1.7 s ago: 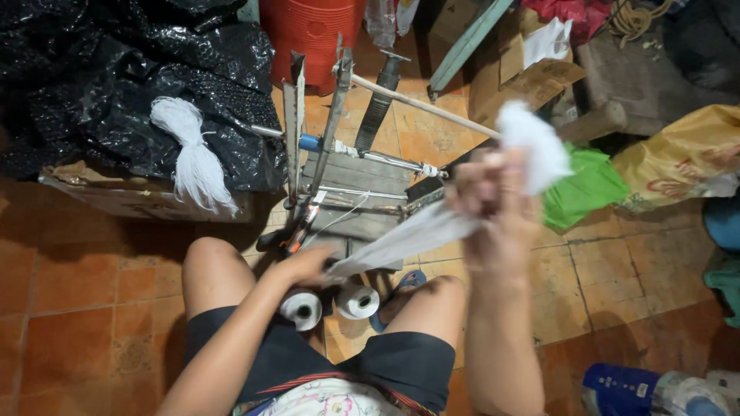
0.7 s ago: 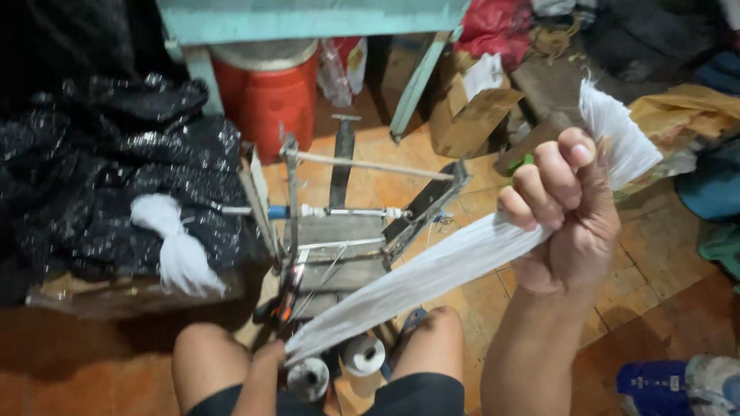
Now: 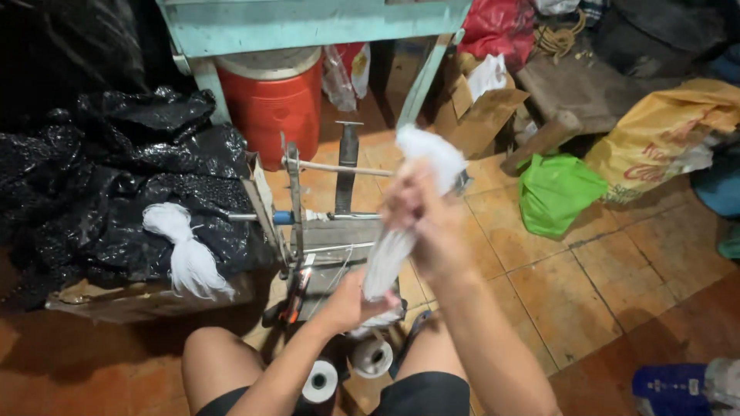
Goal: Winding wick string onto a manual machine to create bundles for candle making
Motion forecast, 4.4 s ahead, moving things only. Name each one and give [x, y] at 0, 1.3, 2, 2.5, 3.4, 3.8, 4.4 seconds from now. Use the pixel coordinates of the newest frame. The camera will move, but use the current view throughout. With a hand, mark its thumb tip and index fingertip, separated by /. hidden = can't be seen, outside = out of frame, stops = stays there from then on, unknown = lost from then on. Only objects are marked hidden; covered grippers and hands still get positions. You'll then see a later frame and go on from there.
white wick string bundle: [402, 220] [396, 242] [391, 271] [390, 237] [383, 216] [385, 215] [382, 223]
left hand: [394, 309]/[391, 282] [422, 225]/[434, 201] [416, 256]/[432, 231] [400, 225]/[409, 178] [409, 199]/[411, 160] [405, 201]/[404, 160] [397, 196]/[387, 156]
right hand: [418, 168]/[411, 181] [326, 312]/[326, 320] [396, 286]/[416, 210] [401, 215]/[392, 202] [399, 189]/[387, 178] [398, 191]/[394, 176] [360, 257]/[359, 218]

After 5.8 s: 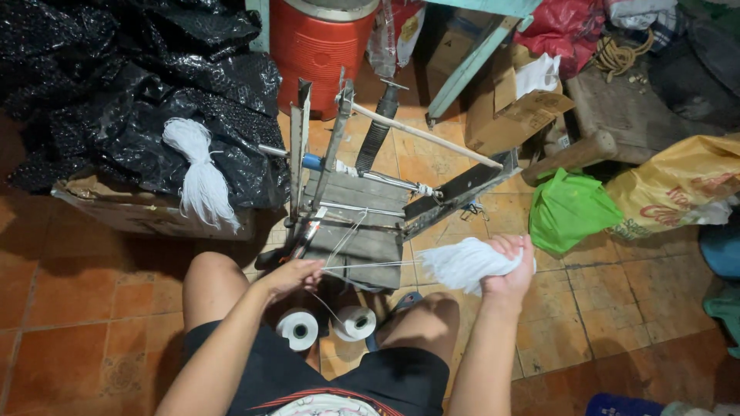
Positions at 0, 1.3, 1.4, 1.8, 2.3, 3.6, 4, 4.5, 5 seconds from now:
white wick string bundle: [474, 265] [441, 244] [439, 245] [444, 249] [441, 277] [393, 284] [392, 290] [422, 263] [420, 272]
orange and black utility knife: [305, 236] [312, 216] [313, 223] [371, 284] [395, 292] [320, 294] [312, 272] [332, 232] [332, 232]
left hand: [323, 261]/[318, 275] [318, 249]/[313, 240] [327, 257]/[315, 255] [388, 309]/[377, 251] [390, 296]/[403, 248] [333, 280]/[336, 247] [335, 272]/[326, 263] [394, 262]/[402, 242] [357, 232]/[376, 263]
right hand: [525, 234]/[523, 245] [486, 218]/[484, 228] [485, 219]/[483, 228] [491, 224]/[488, 237] [464, 251]/[460, 253] [391, 278]/[401, 281] [374, 266]/[390, 264] [436, 238]/[428, 257] [413, 242]/[414, 250]

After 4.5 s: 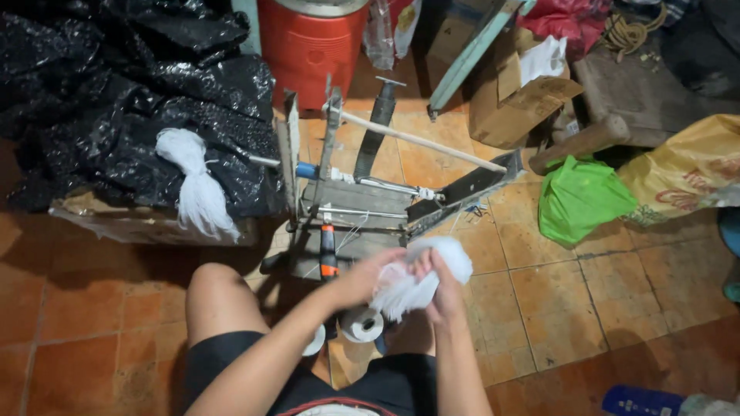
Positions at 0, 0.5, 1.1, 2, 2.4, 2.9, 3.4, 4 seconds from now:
white wick string bundle: [422, 277] [419, 290] [368, 247] [375, 306] [350, 318] [369, 314] [409, 295] [365, 255]
orange and black utility knife: [327, 247] [327, 247] [327, 247] [327, 247] [327, 247] [327, 247] [328, 246] [306, 255]
left hand: [392, 278]/[401, 255] [351, 249]/[373, 280] [401, 257]/[400, 261] [384, 340]/[374, 339] [378, 322]/[373, 323] [385, 344]/[381, 346] [341, 248]/[316, 240] [320, 257]/[306, 245]
right hand: [435, 251]/[428, 271] [411, 258]/[412, 267] [348, 330]/[348, 307] [376, 286]/[366, 288] [391, 299]/[358, 310] [376, 325]/[355, 313] [418, 285]/[416, 283] [373, 221]/[369, 222]

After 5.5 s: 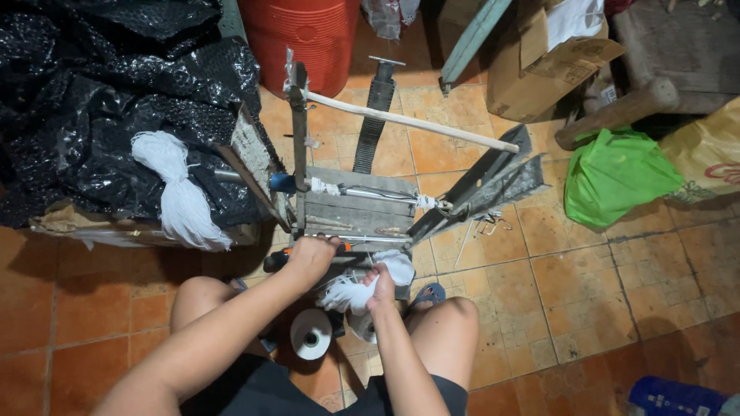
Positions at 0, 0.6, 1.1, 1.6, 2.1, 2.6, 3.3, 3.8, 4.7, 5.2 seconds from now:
white wick string bundle: [368, 285] [370, 307] [376, 353] [404, 363] [408, 365] [279, 411] [307, 348] [306, 345] [269, 361] [247, 367]
orange and black utility knife: [318, 251] [315, 253] [286, 297] stops
short length of white string: [361, 259] [353, 286] [350, 314] [277, 288] [204, 309] hidden hidden hidden hidden hidden
winding machine reel with wooden dowel: [382, 179] [380, 206] [366, 195] stops
left hand: [331, 248]/[332, 248] [330, 266]/[328, 253] [329, 310]/[334, 306] [134, 258]/[156, 251] [145, 248]/[155, 257] outside [276, 403]/[272, 344] [276, 344]/[272, 330] [248, 352]/[277, 325] [247, 347]/[242, 318]
right hand: [373, 263]/[376, 274] [372, 287]/[378, 300] [373, 323]/[369, 334] [408, 329]/[407, 339] [413, 334]/[418, 342] [253, 405]/[259, 396] [286, 375]/[288, 351] [305, 315]/[288, 344] [253, 408]/[269, 412] [264, 354]/[245, 374]

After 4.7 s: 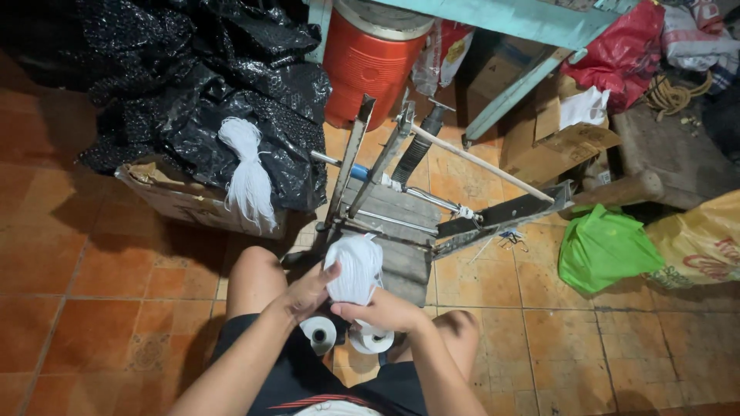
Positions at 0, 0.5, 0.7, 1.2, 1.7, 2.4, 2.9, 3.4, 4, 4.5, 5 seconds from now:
white wick string bundle: [356, 277] [346, 273] [348, 268] [369, 273] [376, 266] [371, 319] [364, 302] [386, 289] [494, 269] [401, 265] [404, 264]
short length of white string: hidden hidden hidden hidden [375, 283] [384, 279] [393, 275] [430, 267] [464, 260] [427, 261] [400, 261]
left hand: [350, 261]/[361, 257] [360, 249]/[347, 238] [362, 241]/[346, 228] [334, 266]/[346, 269] [373, 291]/[379, 305] [389, 251]/[382, 260] [407, 251]/[398, 269] [404, 307]/[401, 314] [458, 256]/[452, 261] [384, 246]/[380, 249] [394, 250]/[389, 256]
right hand: [338, 310]/[348, 317] [362, 264]/[334, 285] [362, 273]/[337, 283] [378, 247]/[367, 282] [394, 237]/[385, 279] [379, 324]/[393, 333] [391, 298]/[392, 313] [404, 280]/[396, 273] [498, 281]/[502, 269] [392, 266]/[393, 265] [410, 252]/[405, 256]

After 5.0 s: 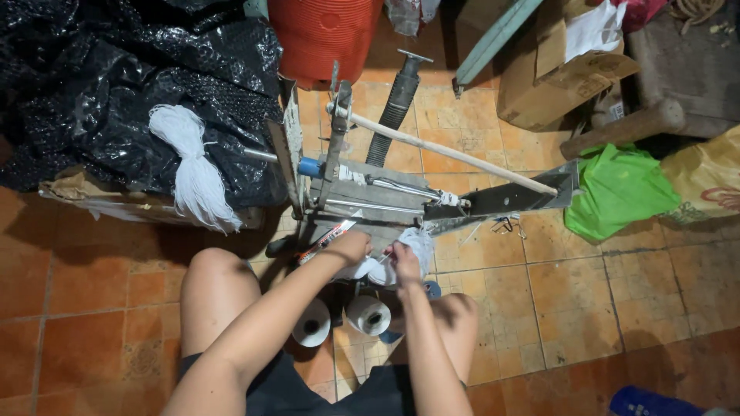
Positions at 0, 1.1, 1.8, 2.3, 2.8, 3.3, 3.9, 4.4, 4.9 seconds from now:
left hand: [370, 247]/[367, 254] [380, 263]/[380, 256] [387, 252]/[383, 254] [385, 270]/[382, 267] [381, 265]/[378, 262] [370, 244]/[370, 242] [379, 247]/[379, 245] [370, 256]/[376, 256] [372, 254]/[368, 262]
right hand: [392, 242]/[388, 248] [381, 247]/[380, 252] [386, 254]/[388, 252] [389, 253]/[395, 254] [375, 259]/[379, 257] [384, 262]/[380, 259] [381, 258]/[372, 261] [376, 265]/[380, 264] [376, 267]/[378, 267]

